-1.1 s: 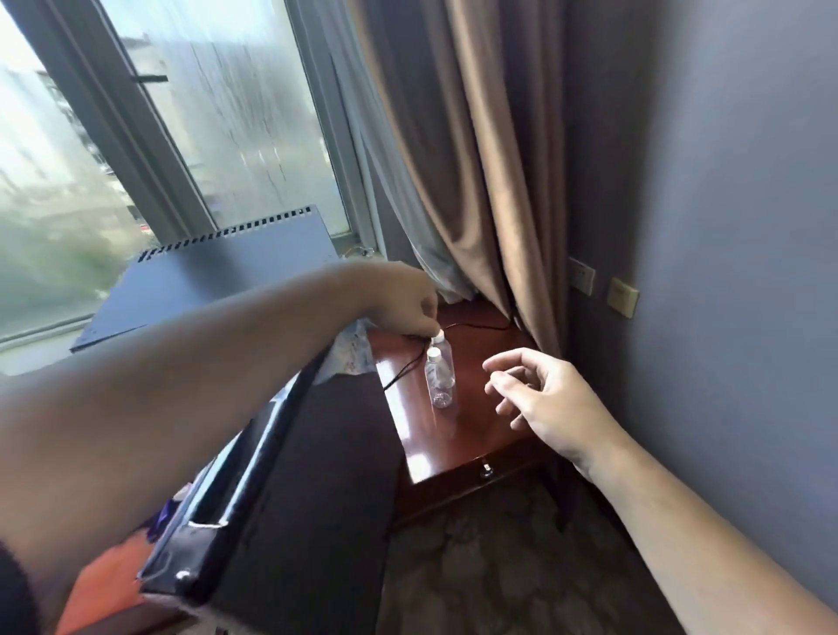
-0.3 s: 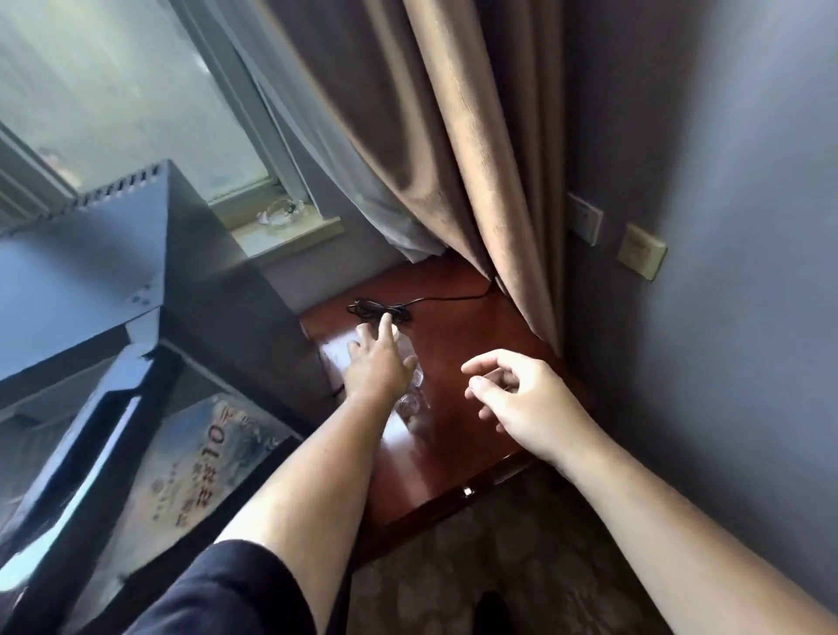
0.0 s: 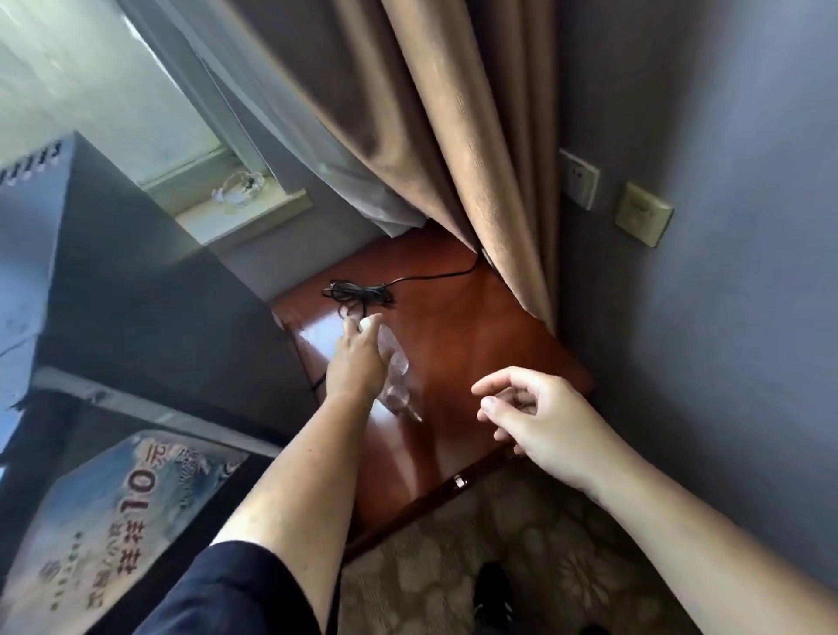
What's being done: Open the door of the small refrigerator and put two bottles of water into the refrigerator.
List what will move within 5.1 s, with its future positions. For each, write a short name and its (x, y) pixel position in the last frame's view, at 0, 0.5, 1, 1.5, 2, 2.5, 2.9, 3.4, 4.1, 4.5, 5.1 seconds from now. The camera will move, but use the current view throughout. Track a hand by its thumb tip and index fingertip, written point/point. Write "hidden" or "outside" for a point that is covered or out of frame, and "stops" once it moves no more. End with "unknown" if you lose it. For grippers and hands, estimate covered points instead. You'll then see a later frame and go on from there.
clear water bottle with white cap: (390, 389) (460, 500) outside outside outside outside (79, 561) (130, 505) (179, 451) (176, 438) (171, 419)
clear water bottle with white cap: (386, 348) (474, 434) outside outside outside outside (85, 578) (155, 477) (178, 437) (177, 424) (176, 406)
left hand: (389, 351)/(381, 319) (442, 434)/(444, 402) outside outside outside outside (50, 554)/(64, 539) (105, 502)/(110, 471) (169, 476)/(161, 455) unknown
right hand: (486, 405)/(472, 400) (513, 518)/(511, 442) outside outside outside outside (64, 580)/(96, 544) (134, 489)/(166, 455) (154, 458)/(190, 422) unknown

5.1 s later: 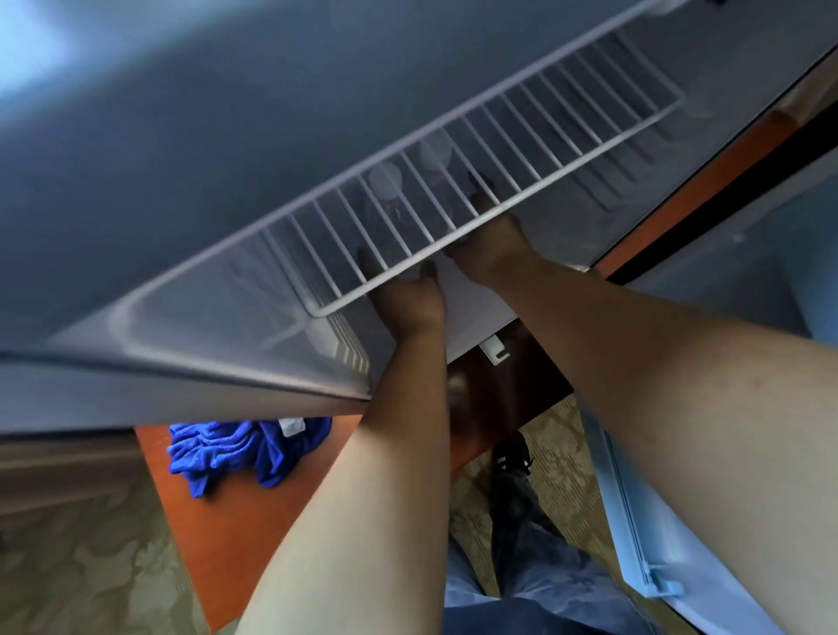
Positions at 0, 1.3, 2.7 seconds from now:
black mini fridge door: (759, 308) outside outside

